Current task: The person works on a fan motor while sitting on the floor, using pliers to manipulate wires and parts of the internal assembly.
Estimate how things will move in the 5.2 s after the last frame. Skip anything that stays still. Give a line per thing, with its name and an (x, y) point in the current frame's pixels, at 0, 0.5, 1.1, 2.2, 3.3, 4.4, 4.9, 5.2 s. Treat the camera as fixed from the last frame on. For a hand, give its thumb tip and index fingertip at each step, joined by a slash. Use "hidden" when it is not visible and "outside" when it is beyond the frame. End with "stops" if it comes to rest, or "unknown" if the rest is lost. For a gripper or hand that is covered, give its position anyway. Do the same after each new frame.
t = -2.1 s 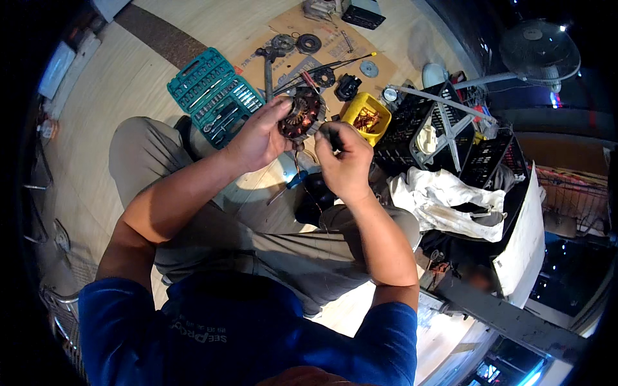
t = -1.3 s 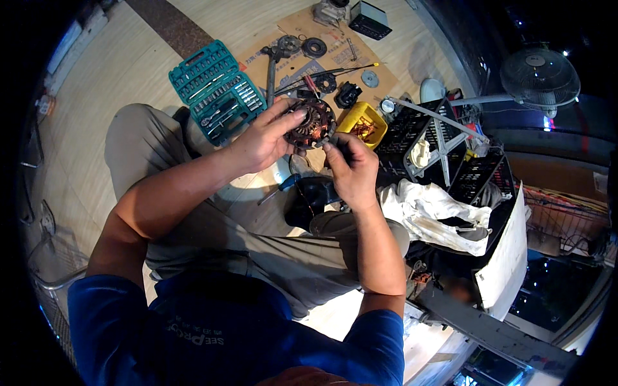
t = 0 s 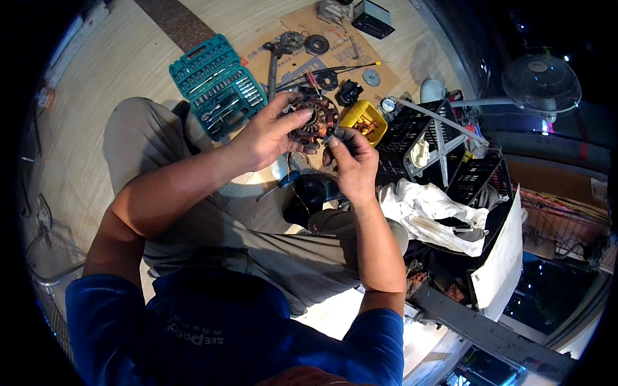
round motor armature with copper windings: (312, 121) (311, 117) (313, 120) (307, 118) (292, 113) (289, 107) (297, 98) (299, 102)
yellow-handled pliers: hidden hidden hidden hidden (295, 158) (344, 92) (326, 117) (316, 120)
left hand: (303, 110)/(311, 101) (302, 107)/(309, 97) (304, 110)/(312, 98) (306, 111)/(305, 99) (291, 109)/(289, 93) (288, 107)/(284, 91) (301, 103)/(290, 84) (304, 109)/(285, 86)
right hand: (330, 140)/(328, 135) (333, 139)/(329, 130) (336, 142)/(332, 133) (327, 140)/(324, 131) (292, 160)/(309, 152) (351, 99)/(347, 98) (324, 129)/(336, 117) (287, 134)/(334, 110)

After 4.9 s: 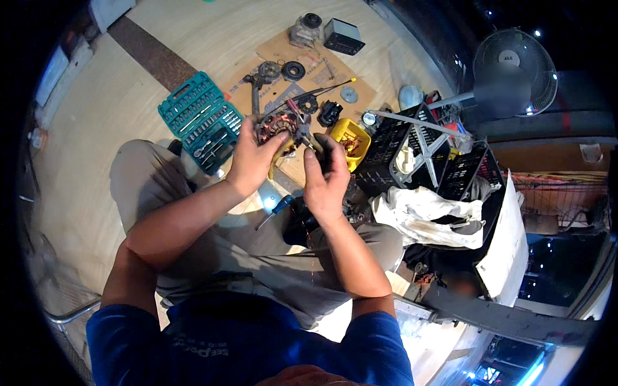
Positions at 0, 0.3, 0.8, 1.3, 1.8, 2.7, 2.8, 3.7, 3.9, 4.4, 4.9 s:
yellow-handled pliers: (307, 143) (298, 147) (310, 155) (311, 170) (298, 172) (297, 174) (297, 175) (292, 174) (293, 174) (295, 175) (296, 170)
left hand: (283, 133)/(271, 117) (286, 138)/(267, 119) (287, 143)/(269, 119) (275, 134)/(264, 113) (280, 143)/(266, 115) (283, 157)/(270, 125) (283, 158)/(271, 127) (282, 150)/(267, 120) (282, 151)/(267, 121) (284, 155)/(271, 124) (283, 157)/(270, 125)
right hand: (306, 154)/(316, 141) (274, 163)/(313, 135) (311, 154)/(310, 142) (341, 158)/(300, 147) (300, 183)/(287, 167) (297, 182)/(289, 182) (298, 182)/(290, 183) (294, 183)/(283, 177) (296, 183)/(285, 178) (298, 182)/(287, 180) (293, 183)/(293, 182)

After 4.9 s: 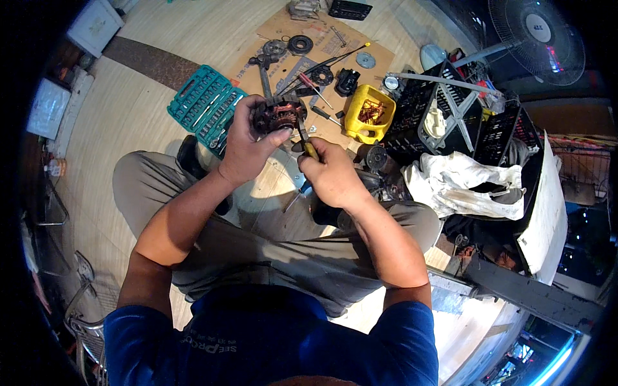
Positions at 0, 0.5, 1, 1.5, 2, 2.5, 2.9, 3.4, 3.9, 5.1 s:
round motor armature with copper windings: (279, 116) (285, 102) (263, 104) (258, 102) (264, 100) (264, 102) (272, 109) stops
yellow-handled pliers: (307, 145) (309, 135) (350, 109) (316, 141) (312, 147) stops
left hand: (285, 133)/(266, 101) (290, 111)/(271, 87) (260, 97)/(255, 88) (249, 95)/(252, 89) (258, 98)/(250, 89) (263, 102)/(255, 88) (269, 109)/(258, 91) (268, 105)/(258, 92) (259, 101)/(275, 94) (247, 96)/(279, 100)
right hand: (302, 160)/(303, 158) (304, 148)/(304, 131) (335, 120)/(341, 113) (312, 149)/(324, 144) (306, 64)/(305, 60) (288, 108)/(289, 94) (301, 111)/(306, 100) (309, 113)/(308, 103) (307, 108)/(308, 99) (306, 110)/(297, 85)

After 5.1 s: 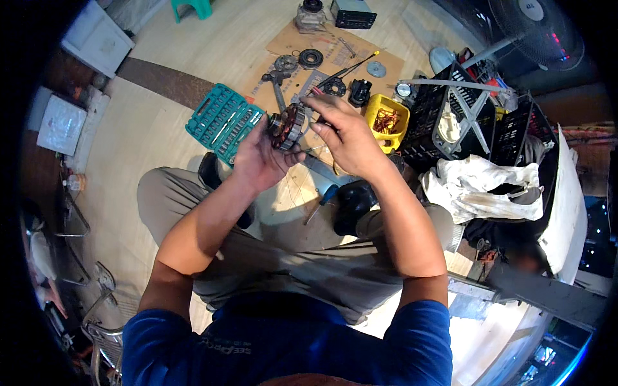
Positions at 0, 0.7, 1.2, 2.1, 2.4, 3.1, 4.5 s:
left hand: (260, 115)/(292, 117) (272, 123)/(303, 138) (265, 115)/(300, 118) (282, 119)/(291, 109) (278, 119)/(291, 105) (275, 115)/(294, 108) (281, 120)/(286, 106)
right hand: (318, 126)/(306, 102) (306, 126)/(303, 108) (300, 137)/(298, 125) (317, 142)/(316, 133) (321, 140)/(321, 130) (320, 142)/(323, 137) (320, 137)/(319, 130)

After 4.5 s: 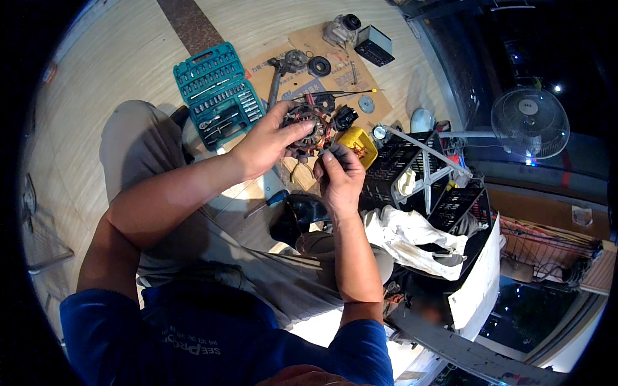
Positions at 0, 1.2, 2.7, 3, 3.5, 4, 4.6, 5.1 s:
round motor armature with copper windings: (308, 130) (310, 139) (316, 143) (317, 143) (319, 142) (336, 147) (342, 149) (327, 156)
left hand: (308, 124)/(310, 110) (290, 112)/(309, 112) (295, 110)/(317, 118) (293, 109)/(316, 120) (293, 111)/(317, 120) (309, 135)/(316, 140) (308, 139)/(310, 144) (306, 147)/(308, 151)
right hand: (325, 153)/(325, 146) (340, 148)/(337, 139) (339, 147)/(336, 138) (341, 146)/(337, 138) (328, 149)/(336, 133) (340, 150)/(351, 132) (343, 157)/(360, 131) (344, 149)/(342, 136)

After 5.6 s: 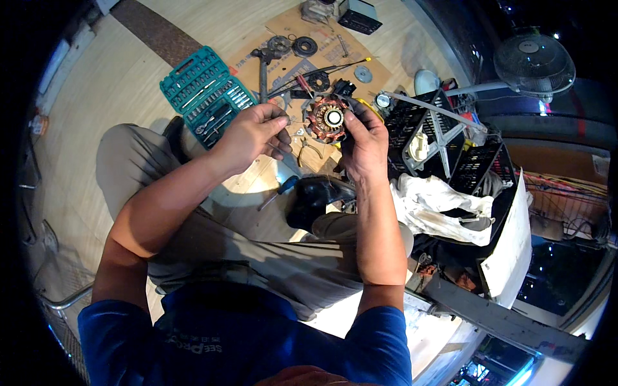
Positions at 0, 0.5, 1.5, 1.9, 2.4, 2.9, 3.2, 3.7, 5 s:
round motor armature with copper windings: (327, 119) (336, 121) (333, 123) (330, 124) (318, 127) (314, 129) (308, 129) stops
left hand: (284, 117)/(287, 123) (289, 124)/(293, 130) (294, 131)/(299, 131) (296, 130)/(302, 127) (299, 132)/(304, 125) (296, 130)/(303, 118) (289, 127)/(299, 118) (288, 125)/(301, 118) (283, 116)/(297, 120)
right hand: (347, 112)/(343, 100) (354, 115)/(350, 99) (351, 114)/(343, 102) (348, 118)/(345, 101) (336, 123)/(337, 103) (330, 126)/(332, 108) (333, 125)/(329, 107) (335, 124)/(328, 110) (321, 143)/(325, 104)

